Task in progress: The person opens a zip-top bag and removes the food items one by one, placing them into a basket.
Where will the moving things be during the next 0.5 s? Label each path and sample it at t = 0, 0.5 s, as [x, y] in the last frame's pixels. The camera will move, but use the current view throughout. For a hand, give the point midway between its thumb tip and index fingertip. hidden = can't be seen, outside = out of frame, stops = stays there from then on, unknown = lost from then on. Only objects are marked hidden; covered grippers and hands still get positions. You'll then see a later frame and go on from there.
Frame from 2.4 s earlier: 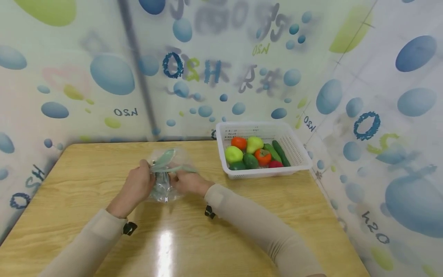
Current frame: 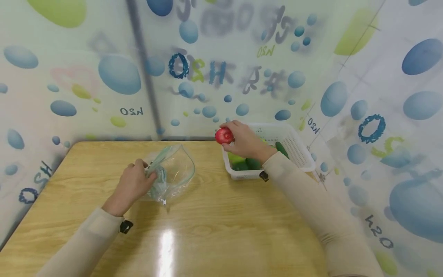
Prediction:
right hand: [217, 137] [228, 134]

